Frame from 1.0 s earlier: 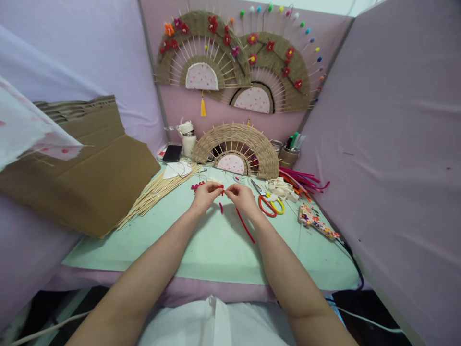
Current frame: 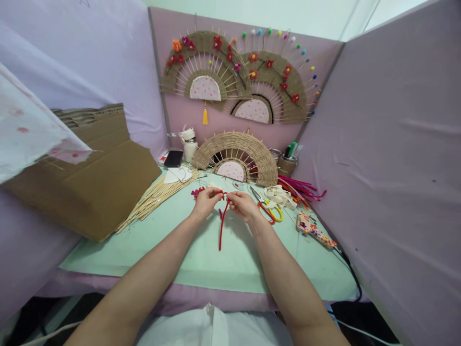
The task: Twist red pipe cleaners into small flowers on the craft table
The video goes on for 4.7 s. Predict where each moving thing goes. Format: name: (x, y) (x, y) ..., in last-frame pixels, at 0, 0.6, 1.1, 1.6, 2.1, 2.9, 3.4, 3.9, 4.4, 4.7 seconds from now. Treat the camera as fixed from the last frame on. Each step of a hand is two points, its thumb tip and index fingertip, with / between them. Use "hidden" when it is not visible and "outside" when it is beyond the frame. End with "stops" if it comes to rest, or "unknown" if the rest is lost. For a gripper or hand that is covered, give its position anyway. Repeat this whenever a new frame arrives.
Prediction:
long red pipe cleaner: (224, 213) (234, 211) (239, 218) (235, 218) (220, 207) (238, 215) (238, 215) (238, 215) (236, 210) (220, 211)
left hand: (225, 194)/(224, 194) (223, 190)/(221, 193) (229, 194)/(226, 197) (230, 189)/(228, 188) (226, 192)/(228, 200) (249, 202)/(247, 208) (298, 272)/(294, 277) unknown
right hand: (226, 194)/(228, 196) (227, 194)/(229, 191) (228, 191)/(231, 197) (239, 181)/(238, 188) (231, 189)/(228, 194) (256, 180)/(253, 187) (319, 191)/(312, 204) (276, 206)/(276, 210) (230, 195)/(228, 197) (228, 190)/(226, 192)

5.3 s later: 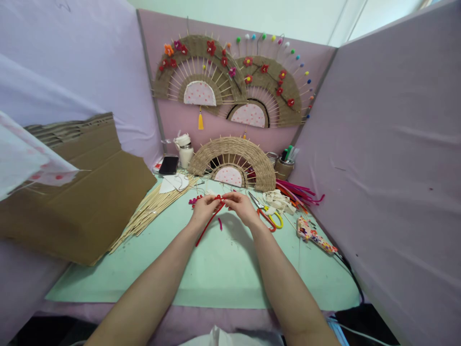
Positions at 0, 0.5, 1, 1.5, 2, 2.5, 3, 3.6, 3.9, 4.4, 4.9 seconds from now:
long red pipe cleaner: (213, 215) (213, 213) (214, 213) (221, 201) (224, 203) (222, 200) (223, 202) (218, 209) (225, 204) (216, 217) (219, 215)
left hand: (222, 199)/(221, 201) (222, 198)/(222, 199) (221, 197)/(220, 201) (219, 197)/(221, 203) (224, 204)/(226, 208) (223, 197)/(222, 204) (224, 202)/(224, 207) (223, 200)/(222, 207) (226, 205)/(226, 211) (223, 199)/(225, 201) (220, 199)/(216, 199)
right hand: (224, 200)/(222, 198) (224, 201)/(222, 200) (223, 201)/(222, 203) (225, 197)/(225, 200) (227, 200)/(229, 205) (228, 198)/(225, 196) (227, 199)/(227, 203) (228, 198)/(227, 204) (228, 202)/(229, 207) (229, 199)/(231, 206) (221, 202)/(223, 210)

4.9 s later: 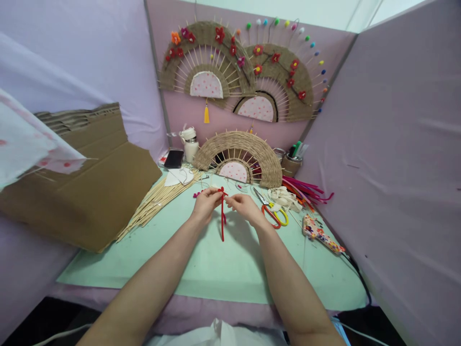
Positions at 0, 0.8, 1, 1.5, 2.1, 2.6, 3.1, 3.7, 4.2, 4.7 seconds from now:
long red pipe cleaner: (223, 210) (231, 198) (232, 203) (240, 212) (238, 209) (235, 210) (234, 204) (217, 211) (220, 211) (225, 217)
left hand: (225, 193)/(221, 193) (225, 193)/(224, 192) (225, 193)/(223, 194) (229, 198)/(229, 195) (228, 195)/(226, 193) (226, 200)/(226, 200) (226, 196)/(225, 198) (229, 201)/(229, 203) stops
right hand: (226, 196)/(227, 204) (231, 196)/(230, 203) (229, 195)/(229, 201) (231, 196)/(233, 198) (230, 196)/(231, 203) (229, 199)/(229, 202) (231, 193)/(228, 194) (231, 200)/(230, 203) stops

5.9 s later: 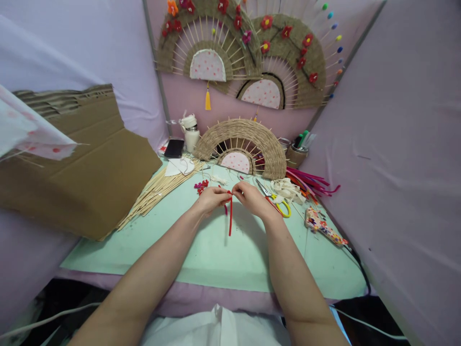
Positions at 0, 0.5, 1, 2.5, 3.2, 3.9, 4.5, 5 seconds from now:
long red pipe cleaner: (231, 209) (231, 208) (232, 191) (229, 203) (235, 199) (232, 197) (232, 193) (230, 190)
left hand: (234, 194)/(231, 196) (230, 196)/(231, 196) (234, 194)/(235, 191) (231, 192)/(231, 191) (230, 185)/(232, 188) (226, 183)/(228, 184) (229, 187)/(229, 188) (230, 188)/(228, 186)

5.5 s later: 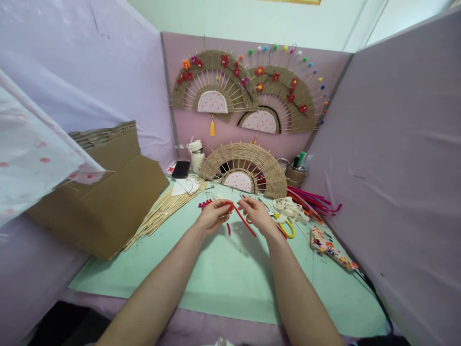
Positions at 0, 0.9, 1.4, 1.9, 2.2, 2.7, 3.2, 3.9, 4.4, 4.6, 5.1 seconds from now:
long red pipe cleaner: (237, 212) (239, 216) (239, 216) (240, 214) (239, 215) (237, 224) stops
right hand: (240, 202)/(238, 206) (236, 207)/(235, 209) (236, 207)/(236, 209) (236, 206)/(237, 209) (236, 206)/(237, 209) (231, 209)/(234, 213) stops

